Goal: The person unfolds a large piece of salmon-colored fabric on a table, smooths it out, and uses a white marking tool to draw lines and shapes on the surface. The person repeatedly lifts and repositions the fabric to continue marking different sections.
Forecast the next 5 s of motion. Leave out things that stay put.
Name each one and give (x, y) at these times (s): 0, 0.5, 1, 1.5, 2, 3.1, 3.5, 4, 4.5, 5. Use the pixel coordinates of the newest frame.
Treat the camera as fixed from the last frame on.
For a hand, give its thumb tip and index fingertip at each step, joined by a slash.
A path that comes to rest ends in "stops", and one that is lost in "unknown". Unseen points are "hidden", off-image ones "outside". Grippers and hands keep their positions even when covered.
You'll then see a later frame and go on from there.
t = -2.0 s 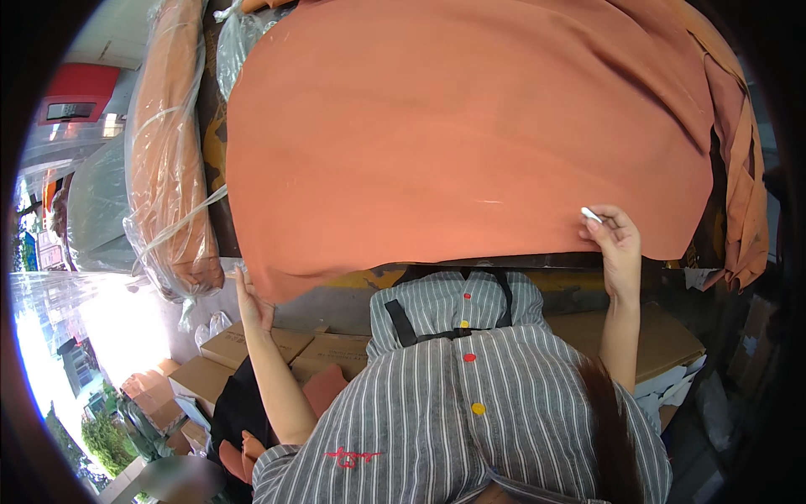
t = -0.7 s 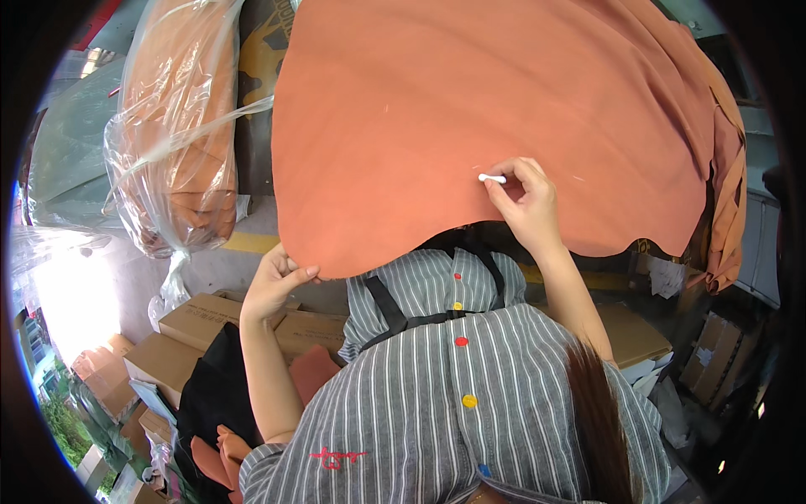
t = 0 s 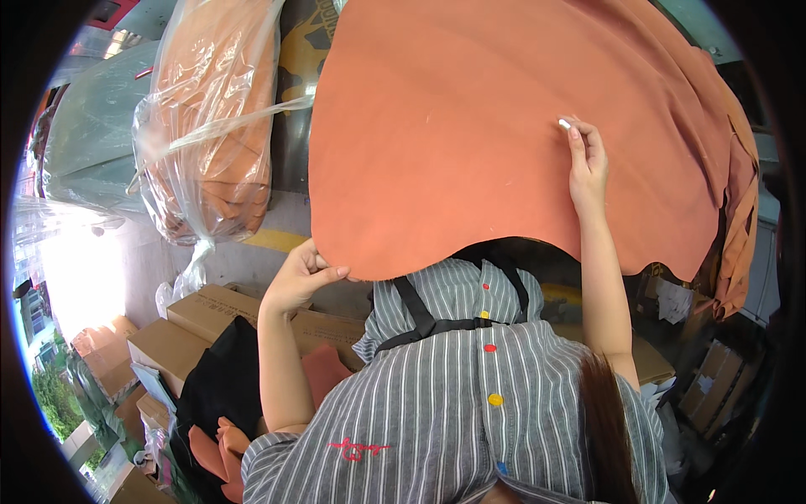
large salmon-colored fabric sheet: (510, 101) (527, 72) (533, 46) (528, 49) (530, 52) (532, 57) (532, 70) (546, 79) stops
white chalk marker: (565, 125) (583, 60) (415, 75) (379, 131) (400, 136) (467, 135) (459, 143) (389, 188) (509, 178) (438, 157)
left hand: (347, 265)/(347, 241) (360, 93)/(365, 70) (360, 73)/(366, 58) (385, 82)/(371, 53) (372, 73)/(367, 55) (366, 71)/(367, 55) (363, 72)/(365, 54) (362, 144)/(351, 119) unknown
right hand: (571, 130)/(565, 124) (592, 59)/(581, 52) (417, 79)/(417, 75) (381, 136)/(384, 132) (403, 140)/(405, 133) (469, 138)/(467, 132) (460, 148)/(460, 142) (391, 196)/(398, 189) (510, 183)/(516, 184) (441, 162)/(443, 158)

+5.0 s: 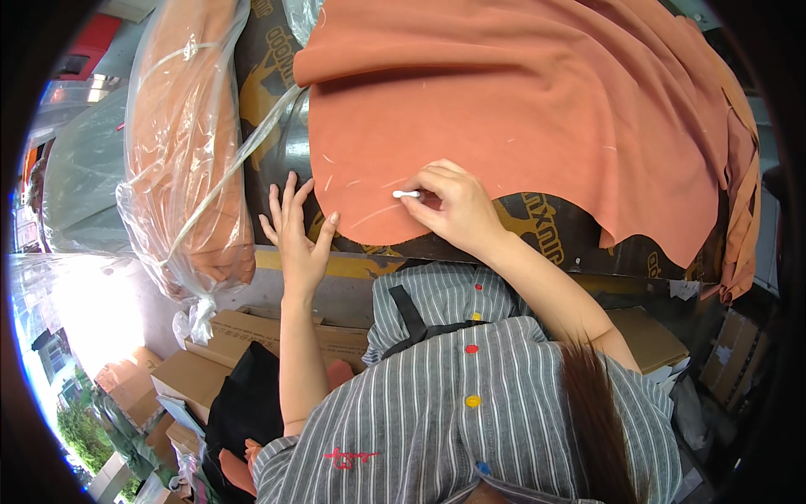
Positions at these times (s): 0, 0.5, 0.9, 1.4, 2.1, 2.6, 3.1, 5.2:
large salmon-colored fabric sheet: (516, 88) (516, 88) (532, 85) (502, 106) (495, 111) (500, 106) stops
white chalk marker: (407, 194) (430, 203) (473, 196) (513, 221) (555, 239) (464, 224) (632, 279) (673, 237)
left hand: (340, 215)/(313, 184) (337, 216)/(312, 184) (329, 205)/(308, 200) (292, 216)/(287, 224) (296, 205)/(283, 183) (291, 186)/(282, 161) (291, 186)/(282, 161) (451, 209)/(444, 179)
right hand: (411, 199)/(413, 194) (431, 206)/(435, 201) (477, 199)/(478, 191) (512, 222)/(519, 222) (552, 244)/(556, 238) (465, 232)/(474, 233) (629, 276)/(630, 278) (670, 237)/(669, 240)

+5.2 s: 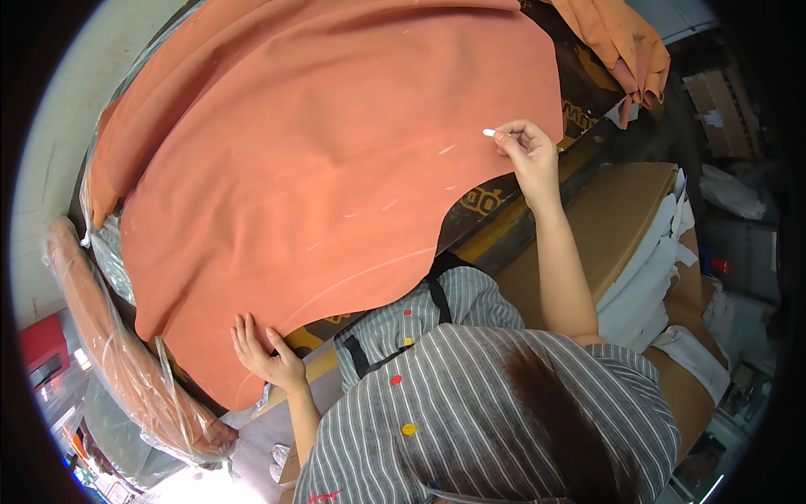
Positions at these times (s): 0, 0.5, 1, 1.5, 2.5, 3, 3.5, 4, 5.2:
white chalk marker: (492, 134) (491, 170) (370, 149) (455, 106) (420, 78) (449, 237) (494, 173) (489, 182) (536, 102)
left hand: (269, 329)/(248, 316) (270, 329)/(249, 315) (291, 339)/(258, 325) (290, 327)/(263, 316) (296, 314)/(271, 302) (294, 312)/(267, 300) (291, 317)/(266, 302) stops
right hand: (487, 137)/(490, 141) (485, 170)/(490, 168) (366, 151)/(370, 150) (447, 108)/(447, 107) (427, 79)/(422, 80) (453, 241)/(449, 232) (498, 180)/(500, 175) (493, 187)/(491, 178) (534, 108)/(533, 104)

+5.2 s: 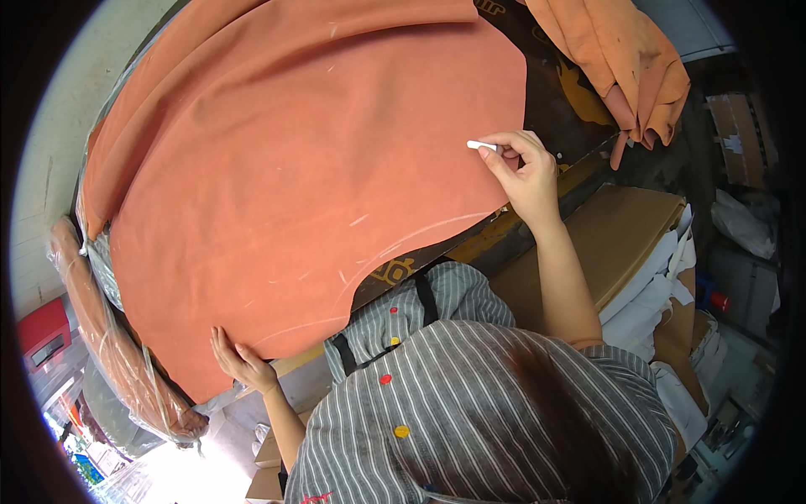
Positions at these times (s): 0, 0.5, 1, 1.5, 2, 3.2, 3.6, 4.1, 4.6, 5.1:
large salmon-colored fabric sheet: (290, 151) (283, 136) (284, 140) (286, 140) (283, 143) (312, 140) stops
white chalk marker: (481, 146) (521, 105) (492, 75) (496, 99) (504, 103) (566, 154) (563, 129) (496, 87) (437, 74) (401, 70)
left hand: (236, 342)/(219, 328) (207, 367)/(212, 378) (207, 371)/(222, 370) (207, 372)/(221, 373) (206, 372)/(221, 372) (240, 401)/(246, 403) (198, 381)/(195, 390) (202, 354)/(195, 364) stops
right hand: (477, 154)/(478, 149) (533, 103)/(525, 103) (488, 80)/(491, 78) (497, 102)/(498, 103) (516, 99)/(514, 99) (575, 144)/(568, 149) (575, 123)/(566, 127) (499, 87)/(503, 87) (441, 74)/(441, 75) (400, 70)/(407, 70)

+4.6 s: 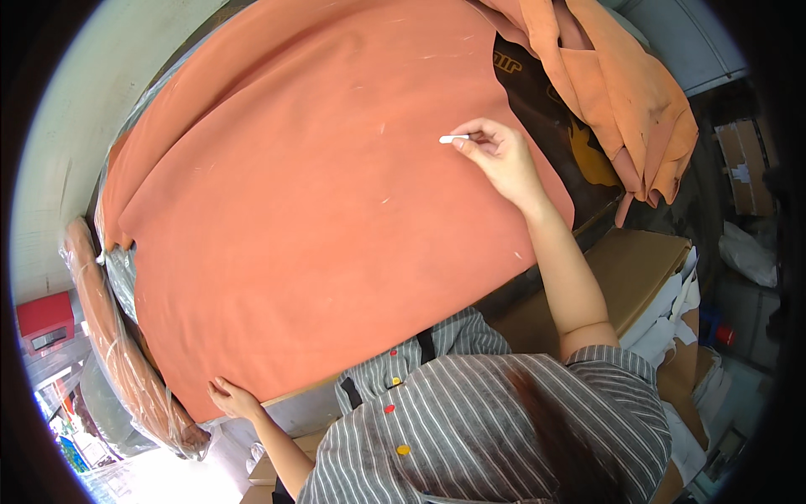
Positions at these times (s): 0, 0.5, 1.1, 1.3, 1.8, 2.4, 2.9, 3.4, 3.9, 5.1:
large salmon-colored fabric sheet: (327, 189) (327, 189) (327, 189) (322, 201) (290, 213) (286, 205) (307, 206) (314, 194) stops
white chalk marker: (453, 139) (419, 132) (536, 113) (572, 134) (339, 173) (364, 125) (395, 165) (254, 156) (270, 147) (386, 57)
left hand: (216, 377)/(208, 383) (217, 378)/(210, 384) (219, 379)/(211, 385) (220, 379)/(211, 384) (224, 390)/(211, 392) (238, 404)/(253, 402) (299, 413)/(307, 406) (295, 418)/(302, 413) (252, 402)/(237, 395) (263, 386)/(250, 370)
right hand: (457, 139)/(457, 139) (418, 133)/(425, 132) (542, 120)/(539, 113) (575, 141)/(571, 134) (345, 171)/(348, 168) (368, 122)/(373, 124) (393, 166)/(394, 162) (253, 159)/(261, 157) (268, 147)/(271, 148) (389, 54)/(392, 52)

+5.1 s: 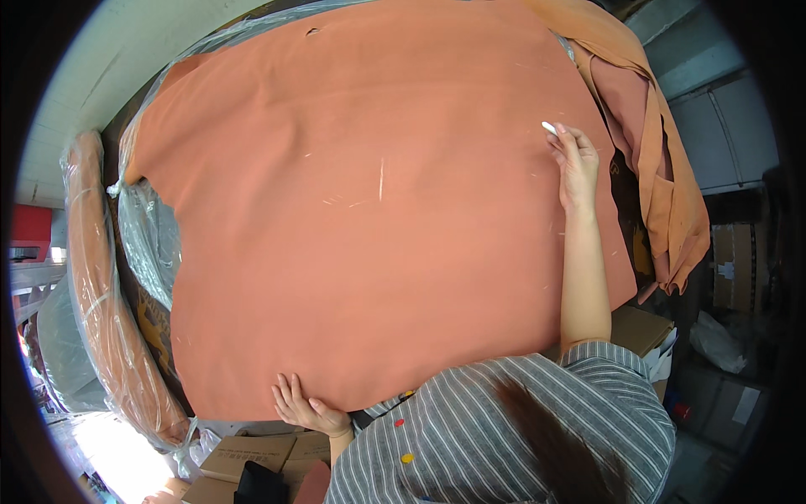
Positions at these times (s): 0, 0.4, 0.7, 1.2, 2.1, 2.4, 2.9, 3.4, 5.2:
large salmon-colored fabric sheet: (384, 208) (384, 208) (384, 208) (384, 208) (384, 208) (384, 208) (384, 208) (384, 208) (387, 171)
white chalk marker: (550, 129) (543, 186) (487, 173) (420, 147) (590, 186) (549, 172) (541, 178) (629, 221) (592, 372)
left hand: (312, 396)/(291, 374) (302, 392)/(282, 371) (298, 390)/(280, 370) (297, 389)/(280, 371) (290, 383)/(271, 367) (290, 383)/(272, 367) (290, 384)/(271, 367) (289, 386)/(269, 369) (264, 366)/(290, 346)
right hand: (556, 129)/(553, 126) (549, 192)/(547, 188) (489, 175)/(487, 171) (424, 147)/(425, 150) (591, 189)/(589, 184) (550, 171)/(551, 171) (543, 178)/(544, 180) (639, 220)/(629, 218) (597, 373)/(597, 358)

